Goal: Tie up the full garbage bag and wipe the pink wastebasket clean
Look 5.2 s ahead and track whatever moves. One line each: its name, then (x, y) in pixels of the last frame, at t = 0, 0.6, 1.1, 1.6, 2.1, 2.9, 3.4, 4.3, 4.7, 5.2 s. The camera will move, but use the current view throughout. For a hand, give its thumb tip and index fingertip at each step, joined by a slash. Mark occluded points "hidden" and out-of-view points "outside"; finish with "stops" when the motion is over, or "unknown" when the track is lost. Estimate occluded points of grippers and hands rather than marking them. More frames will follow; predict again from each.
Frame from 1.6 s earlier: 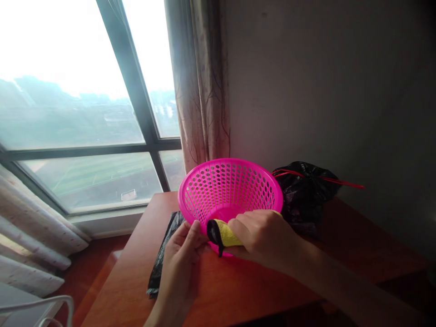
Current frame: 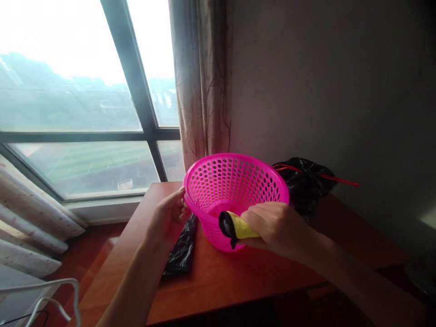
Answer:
yellow cloth with black trim: (236, 226) (222, 222) (213, 218) (233, 227) (231, 222) (216, 223) (222, 224) (220, 223) (236, 228) (231, 227)
left hand: (188, 192)/(186, 197) (195, 207)/(201, 215) (198, 208)/(197, 217) (186, 190)/(181, 196) (189, 199)/(192, 210) (199, 215)/(200, 225) (191, 203)/(187, 214) (204, 215)/(204, 223) (186, 195)/(182, 201) (182, 198)/(182, 203)
right hand: (236, 240)/(249, 229) (221, 230)/(239, 227) (224, 220)/(230, 225) (234, 240)/(247, 229) (229, 235)/(245, 225) (214, 234)/(232, 229) (222, 235)/(238, 228) (218, 236)/(235, 227) (239, 241)/(249, 230) (233, 237)/(247, 228)

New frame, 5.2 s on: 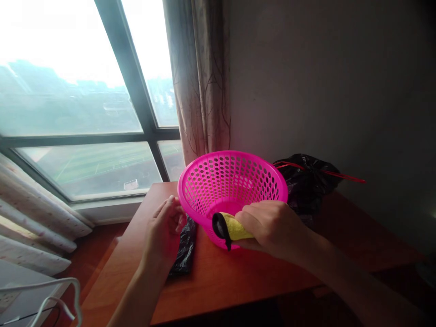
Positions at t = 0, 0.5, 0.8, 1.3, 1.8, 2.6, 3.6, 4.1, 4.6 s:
pink perforated wastebasket: (232, 195) (228, 193) (233, 193) (235, 192) (233, 187) (240, 195) (240, 193) (241, 189) (233, 195)
yellow cloth with black trim: (230, 228) (212, 228) (232, 232) (234, 227) (222, 224) (241, 225) (248, 236) (224, 228) (249, 241)
left hand: (179, 199)/(179, 204) (196, 221)/(195, 230) (185, 190)/(179, 198) (179, 187)/(186, 193) (202, 212)/(202, 220) (191, 201)/(199, 214) (190, 178)/(188, 191) (208, 220)/(211, 230) (180, 182)/(175, 196)
right hand: (231, 239)/(246, 229) (214, 241)/(231, 235) (235, 243)/(246, 233) (235, 237)/(249, 230) (225, 230)/(237, 227) (241, 235)/(255, 229) (252, 243)/(260, 240) (226, 236)/(235, 231) (252, 247)/(257, 238)

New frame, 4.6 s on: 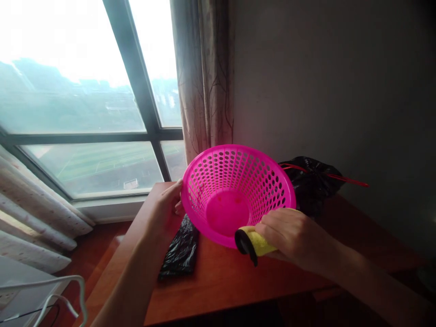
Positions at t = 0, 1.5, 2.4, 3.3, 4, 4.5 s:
yellow cloth with black trim: (253, 242) (247, 243) (259, 244) (238, 238) (236, 238) (240, 243)
left hand: (186, 182)/(180, 195) (185, 191)/(189, 205) (186, 183)/(179, 198) (194, 204)/(198, 210) (204, 224)/(210, 228) (205, 227)/(209, 229)
right hand: (257, 247)/(261, 239) (255, 240)/(254, 239) (267, 240)/(259, 238) (247, 241)/(239, 234) (247, 238)/(239, 231) (243, 259)/(237, 234)

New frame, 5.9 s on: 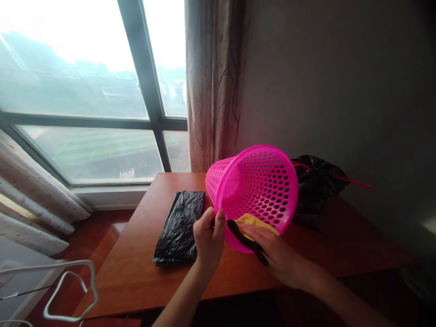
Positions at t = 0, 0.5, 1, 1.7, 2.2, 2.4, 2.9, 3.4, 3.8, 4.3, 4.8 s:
pink perforated wastebasket: (251, 194) (250, 200) (248, 198) (252, 196) (247, 198) (248, 197) (246, 197) (252, 188) (240, 170) (253, 180) (262, 179)
yellow cloth with black trim: (251, 229) (240, 180) (265, 202) (246, 216) (246, 190) (246, 177) (255, 172) (255, 179) (254, 188) (269, 208) (259, 219)
left hand: (221, 212)/(215, 232) (241, 222)/(231, 239) (225, 212)/(215, 231) (234, 207)/(223, 225) (233, 211)/(222, 228) (238, 211)/(227, 228) (229, 205)/(218, 223) (222, 189)/(216, 209) (212, 167)/(212, 181) (227, 171)/(220, 182) (240, 186)/(237, 197)
right hand: (253, 249)/(237, 230) (255, 177)/(256, 173) (267, 210)/(255, 210) (247, 226)/(236, 223) unknown

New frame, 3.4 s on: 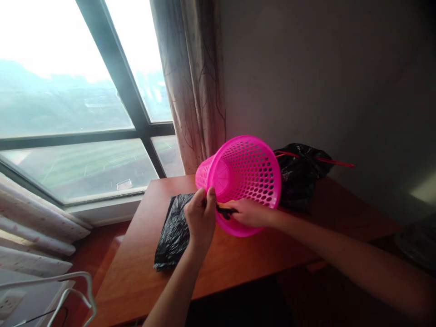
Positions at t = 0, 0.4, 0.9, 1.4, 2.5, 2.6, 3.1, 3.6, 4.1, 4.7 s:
pink perforated wastebasket: (239, 183) (226, 168) (238, 176) (244, 175) (235, 171) stops
yellow cloth with black trim: (242, 174) (240, 183) (259, 200) (252, 212) (247, 198) (245, 199) (257, 187) (243, 211) (249, 194) (247, 192)
left hand: (210, 189)/(206, 209) (196, 169)/(199, 182) (211, 171)/(207, 182) (222, 184)/(221, 195) (259, 182)/(253, 182) (259, 181)/(252, 181) (256, 180)/(252, 179) (251, 182)/(251, 176) (235, 182)/(245, 179) (199, 178)/(225, 177)

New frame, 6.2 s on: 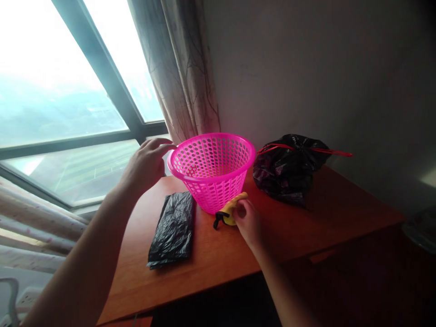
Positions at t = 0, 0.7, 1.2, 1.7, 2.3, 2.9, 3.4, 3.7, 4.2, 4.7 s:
yellow cloth with black trim: (230, 210) (229, 194) (229, 200) (235, 205) (235, 207) (240, 193) (236, 202) (238, 190) (229, 208) (230, 206)
left hand: (165, 159)/(183, 149) (235, 173)/(238, 169) (235, 174)/(239, 169) (231, 178)/(237, 173) (231, 180)/(237, 174) (213, 184)/(223, 180) (182, 173)/(200, 173) (174, 173)/(195, 173) (165, 170)/(190, 167) (242, 171)/(239, 164)
right hand: (235, 209)/(235, 207) (231, 197)/(233, 191) (235, 197)/(236, 196) (237, 203)/(239, 199) (238, 205)/(239, 203) (243, 193)/(245, 193) (241, 199)/(242, 197) (242, 185)/(244, 185) (234, 205)/(235, 205) (235, 204)/(236, 202)

